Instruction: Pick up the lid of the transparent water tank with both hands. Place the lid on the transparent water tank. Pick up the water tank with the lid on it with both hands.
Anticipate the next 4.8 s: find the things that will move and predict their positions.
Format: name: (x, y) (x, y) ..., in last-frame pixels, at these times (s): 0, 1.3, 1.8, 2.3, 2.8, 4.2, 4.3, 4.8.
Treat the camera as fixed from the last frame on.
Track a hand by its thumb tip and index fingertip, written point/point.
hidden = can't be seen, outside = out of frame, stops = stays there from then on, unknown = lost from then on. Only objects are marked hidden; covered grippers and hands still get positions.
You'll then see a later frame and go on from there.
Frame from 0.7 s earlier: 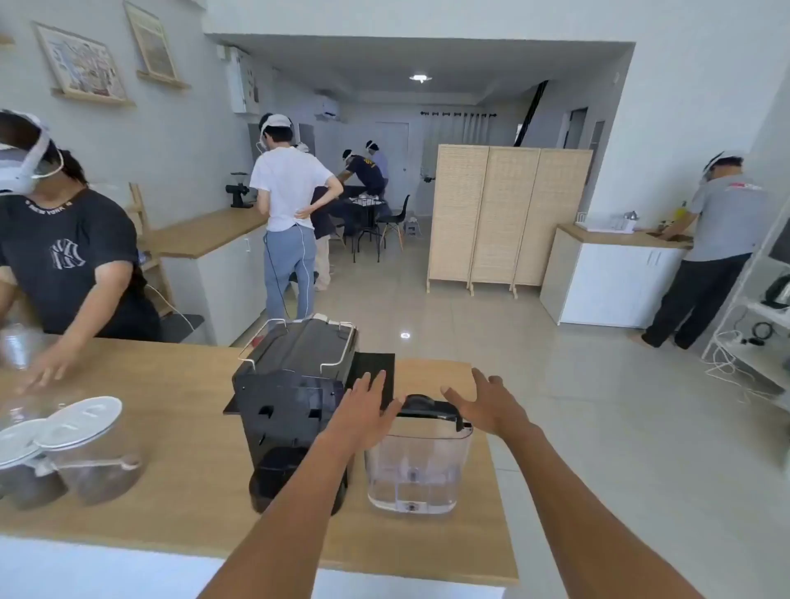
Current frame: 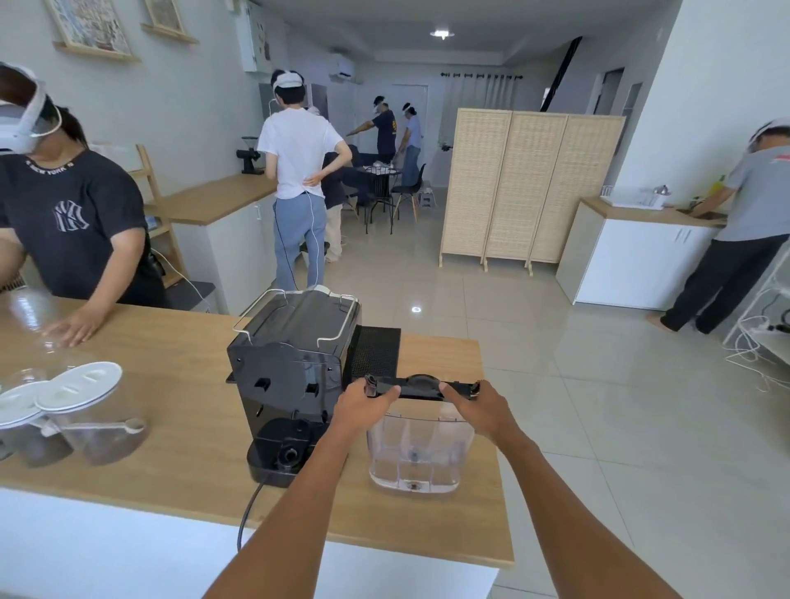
black water tank lid: (421, 388) (424, 384) (422, 390) (424, 397) (423, 397) (325, 368) (309, 364) (264, 346)
transparent water tank: (418, 445) (418, 445) (418, 445) (418, 445) (419, 450) (328, 432) (312, 429) (274, 406)
left hand: (399, 387)/(384, 395) (384, 356)/(373, 384) (384, 370)/(382, 375) (384, 405)/(372, 372) (408, 430)/(383, 369) (299, 408)/(263, 345) (281, 400)/(245, 339) (241, 378)/(215, 323)
right hand: (440, 383)/(461, 395) (465, 370)/(472, 379) (459, 378)/(464, 362) (454, 411)/(468, 379) (452, 420)/(468, 381) (348, 408)/(389, 344) (332, 405)/(374, 341) (290, 385)/(335, 330)

